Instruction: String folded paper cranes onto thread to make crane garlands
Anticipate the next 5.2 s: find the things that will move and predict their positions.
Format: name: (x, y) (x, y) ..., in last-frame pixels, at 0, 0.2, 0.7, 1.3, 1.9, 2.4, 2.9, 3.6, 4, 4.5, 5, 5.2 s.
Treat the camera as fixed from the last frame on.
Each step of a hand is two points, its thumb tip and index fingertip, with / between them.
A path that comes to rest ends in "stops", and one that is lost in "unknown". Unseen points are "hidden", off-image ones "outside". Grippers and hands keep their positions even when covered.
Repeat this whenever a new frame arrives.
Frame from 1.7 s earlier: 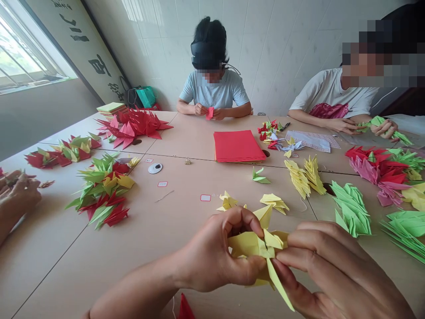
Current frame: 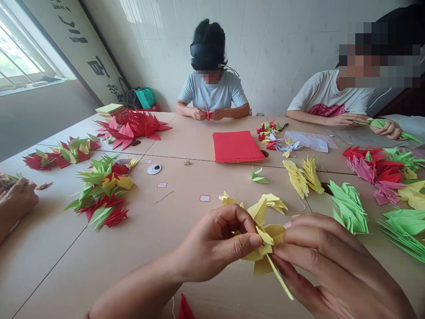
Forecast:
string of yellow paper cranes: (263, 243) (264, 245) (260, 238) (264, 254) (264, 254) (261, 248) (260, 247) (259, 232) (258, 233) (252, 218) (255, 217) (255, 217)
left hand: (267, 238)/(253, 237) (267, 239)/(255, 243) (272, 262)/(252, 237) (268, 279)/(260, 246) (270, 285)/(255, 245) (269, 278)/(254, 243) (262, 274)/(254, 243) (257, 232)/(243, 213) (247, 206)/(238, 205) (244, 202)/(233, 202) (233, 190)/(229, 192) (234, 191)/(232, 184)
right hand: (281, 251)/(272, 256) (286, 250)/(277, 261) (284, 256)/(276, 262) (294, 251)/(276, 254) (294, 252)/(280, 254) (284, 257)/(279, 272) (281, 254)/(277, 270) (296, 251)/(293, 261) (275, 246)/(275, 236) (278, 230)/(266, 224) (288, 236)/(281, 234) (286, 230)/(279, 227)

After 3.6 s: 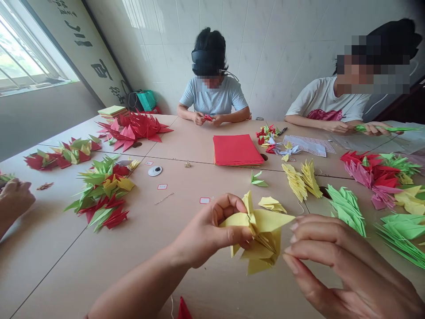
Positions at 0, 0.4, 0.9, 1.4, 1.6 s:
string of yellow paper cranes: (259, 233) (258, 234) (252, 219) stops
left hand: (257, 233)/(243, 215) (247, 207)/(238, 207) (245, 204)/(234, 204) (234, 192)/(230, 194) (235, 193)/(233, 186)
right hand: (294, 252)/(292, 261) (275, 247)/(274, 237) (277, 231)/(266, 226) (286, 237)/(280, 235) (284, 231)/(279, 228)

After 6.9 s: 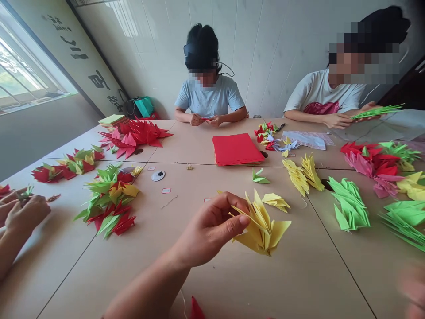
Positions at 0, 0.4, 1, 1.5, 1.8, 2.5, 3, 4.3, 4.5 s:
string of yellow paper cranes: (261, 227) (259, 221) (260, 225) (262, 217) (259, 225) (270, 210) (271, 211) (259, 205) (258, 207)
left hand: (251, 217)/(248, 218) (254, 225)/(256, 228) (248, 232)/(258, 238) (263, 240)/(254, 205) (259, 239)/(257, 209) (249, 231)/(253, 205) (272, 264)/(253, 210) (262, 226)/(253, 225) (263, 228)/(252, 224)

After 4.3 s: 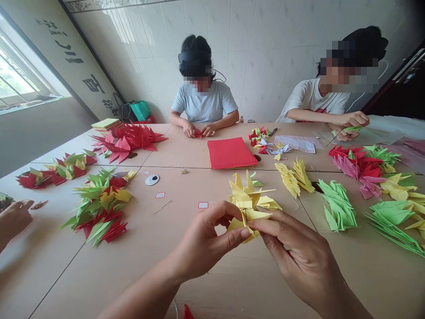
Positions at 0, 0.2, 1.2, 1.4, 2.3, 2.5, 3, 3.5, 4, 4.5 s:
left hand: (251, 229)/(243, 228) (252, 231)/(242, 226) (258, 237)/(240, 228) (254, 230)/(242, 231) (250, 225)/(237, 231) (253, 230)/(239, 228) (251, 229)/(239, 232) (253, 234)/(242, 225) (248, 241)/(239, 226) (252, 229)/(236, 229)
right hand: (261, 229)/(248, 227) (262, 231)/(249, 232) (265, 235)/(248, 244) (264, 238)/(248, 241) (264, 236)/(244, 240) (265, 232)/(250, 232) (259, 236)/(251, 233) (260, 229)/(254, 231) (259, 231)/(254, 236) (257, 233)/(252, 235)

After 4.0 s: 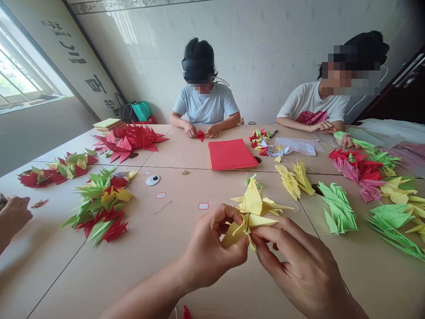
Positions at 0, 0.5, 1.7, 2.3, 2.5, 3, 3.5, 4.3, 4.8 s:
string of yellow paper cranes: (251, 215) (251, 215) (252, 223) (257, 233) (258, 231) (255, 228) (247, 222) (252, 244) (257, 251)
left hand: (249, 242)/(240, 227) (253, 230)/(237, 230) (250, 243)/(241, 229) (247, 228)/(249, 234) (247, 231)/(247, 243) (247, 232)/(245, 241) (245, 243)/(241, 253) (242, 246)/(246, 248) (243, 256)/(258, 255)
right hand: (260, 232)/(254, 237) (257, 234)/(253, 236) (269, 234)/(258, 241) (272, 239)/(268, 241) (277, 246)/(273, 250) (286, 241)/(283, 237) (274, 244)/(267, 239) (288, 258)/(280, 260) (281, 257)/(274, 255)

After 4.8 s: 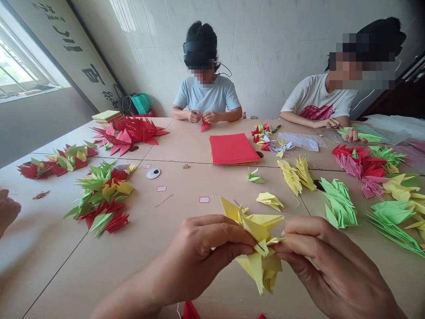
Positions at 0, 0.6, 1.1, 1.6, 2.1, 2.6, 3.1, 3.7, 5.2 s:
string of yellow paper cranes: (260, 245) (262, 247) (265, 252) (268, 266) (270, 269) (271, 247) (272, 280) (273, 308) (272, 297)
left hand: (246, 249)/(262, 248) (249, 256)/(262, 261) (252, 264)/(264, 264) (250, 278)/(273, 283) (258, 279)/(270, 281) (261, 261)/(266, 254) (251, 270)/(272, 286) (265, 294)/(273, 311) outside/(269, 295)
right hand: (284, 251)/(277, 248) (284, 257)/(279, 257) (304, 256)/(293, 262) (288, 281)/(276, 288) (292, 297)/(280, 287) (290, 257)/(285, 259) (308, 266)/(295, 266) (284, 299)/(284, 311) (284, 297)/(288, 306)

